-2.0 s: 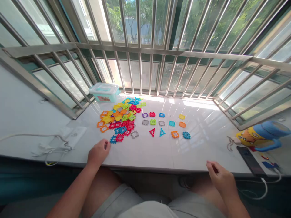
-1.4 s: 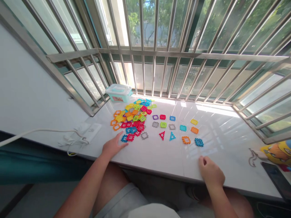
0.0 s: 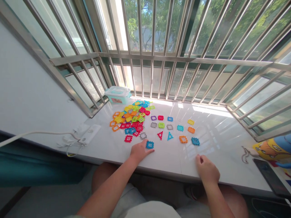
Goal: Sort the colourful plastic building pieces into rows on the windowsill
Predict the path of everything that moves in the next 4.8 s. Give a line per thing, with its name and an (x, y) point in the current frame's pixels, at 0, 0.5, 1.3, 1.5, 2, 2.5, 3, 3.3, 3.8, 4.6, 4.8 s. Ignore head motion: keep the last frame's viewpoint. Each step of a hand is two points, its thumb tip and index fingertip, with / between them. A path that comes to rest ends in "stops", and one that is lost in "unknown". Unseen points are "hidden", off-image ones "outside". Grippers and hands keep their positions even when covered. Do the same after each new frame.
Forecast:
dark blue square piece: (150, 145) (151, 146) (153, 145) (159, 144) (196, 141) stops
grey square frame piece: (143, 136) (143, 136) (143, 136) (143, 136) (143, 136) (143, 136) (143, 136) (143, 136) (146, 139) (149, 146) (149, 147)
left hand: (153, 151)/(147, 141) (149, 150)/(149, 143) (147, 147)/(149, 144) (146, 147)/(148, 144) (146, 147)/(147, 146) (146, 147)/(147, 147) (146, 147)/(147, 147) (144, 145)/(146, 144) (147, 146)/(145, 142) (144, 147)/(148, 146) (144, 147)/(148, 146)
right hand: (199, 156)/(199, 162) (190, 156)/(192, 161) (154, 150)/(155, 146) (161, 148)/(162, 144) (196, 144)/(203, 143) (196, 143)/(201, 142) (196, 143)/(201, 142) (195, 143)/(201, 142) (196, 143)/(200, 142) (159, 147)/(160, 140) (159, 146)/(159, 140)

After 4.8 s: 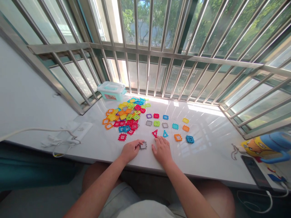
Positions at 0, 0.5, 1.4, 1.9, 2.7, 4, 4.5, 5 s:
dark blue square piece: (190, 139) (190, 139) (190, 139) (190, 139) (190, 139) (187, 138) (184, 137) (180, 136)
red triangle piece: (155, 133) (154, 133) (149, 132) (147, 132) stops
light blue triangle piece: (165, 134) (165, 134) (160, 132) (159, 131) stops
orange square frame piece: (178, 137) (178, 137) (178, 137) (178, 137) (177, 136) (167, 135) stops
right hand: (154, 145)/(154, 139) (153, 145)/(154, 138) (149, 145)/(150, 135) (153, 140)/(156, 134) (173, 138)/(178, 133) (184, 138)/(189, 134) (171, 138)/(175, 134) (166, 137)/(169, 133)

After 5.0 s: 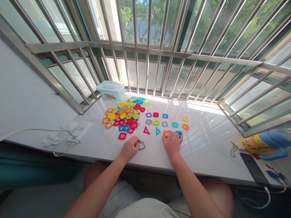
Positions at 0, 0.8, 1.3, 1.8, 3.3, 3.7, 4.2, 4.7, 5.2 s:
grey square frame piece: (141, 145) (143, 143) (157, 130) (165, 124) stops
red square piece: (122, 136) (122, 136) (122, 136) (122, 136) (123, 135) (140, 143) (140, 142) (143, 146) (145, 148)
left hand: (137, 143)/(140, 143) (138, 143)/(139, 142) (137, 143)/(139, 142) (137, 143)/(139, 142) (130, 139)/(129, 134) (142, 145)/(142, 143) (140, 143)/(141, 141) (146, 149)/(144, 144) (147, 153)/(144, 146)
right hand: (165, 136)/(169, 132) (143, 148)/(144, 142) (156, 133)/(159, 129) (164, 125)/(168, 122) (152, 146)/(155, 151) (152, 147)/(155, 151) (152, 147)/(155, 151) (152, 147)/(155, 151) (148, 153)/(149, 147)

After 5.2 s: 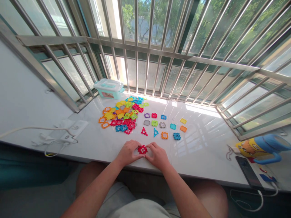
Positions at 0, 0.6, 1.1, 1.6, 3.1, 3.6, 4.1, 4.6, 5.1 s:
red square piece: (142, 150) (144, 147) (144, 146) (146, 146) (155, 121) (154, 115) stops
left hand: (144, 155)/(141, 148) (139, 150)/(142, 149) (139, 149)/(142, 148) (138, 145)/(137, 148) (138, 138)/(136, 143) stops
right hand: (145, 154)/(146, 148) (147, 153)/(146, 151) (148, 152)/(147, 148) (149, 150)/(149, 148) (156, 124)/(158, 122) (154, 115)/(156, 114) (152, 115)/(154, 114) (132, 129)/(133, 129) (138, 131)/(138, 131)

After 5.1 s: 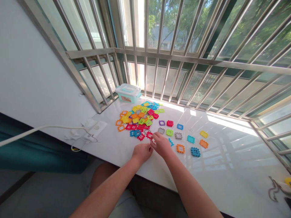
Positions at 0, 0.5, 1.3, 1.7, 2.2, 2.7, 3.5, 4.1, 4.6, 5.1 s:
red square piece: (149, 135) (169, 164) (170, 166) (170, 166) (170, 165) (171, 157) (171, 122) stops
right hand: (152, 140)/(152, 139) (170, 171)/(170, 170) (171, 172)/(173, 170) (172, 172)/(174, 173) (171, 171)/(172, 169) (172, 162)/(174, 162) (171, 123)/(173, 121) (171, 122)/(173, 121) (169, 123)/(172, 121) (169, 126)/(168, 119)

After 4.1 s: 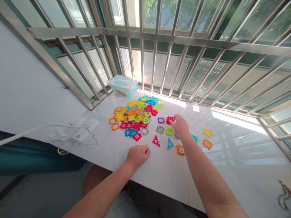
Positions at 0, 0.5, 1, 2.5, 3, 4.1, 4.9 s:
red square piece: (137, 137) (137, 137) (137, 137) (138, 137) (147, 154) (163, 160) (159, 166)
left hand: (148, 148)/(145, 153) (147, 148)/(146, 153) (148, 148)/(146, 153) (145, 146)/(143, 140) (151, 154)/(152, 154) (148, 136)/(147, 139) (147, 136)/(147, 139)
right hand: (171, 120)/(174, 119) (169, 121)/(173, 119) (169, 124)/(168, 116) (193, 177)/(196, 186) (194, 178)/(195, 186) (168, 170)/(170, 160) (159, 173)/(162, 171)

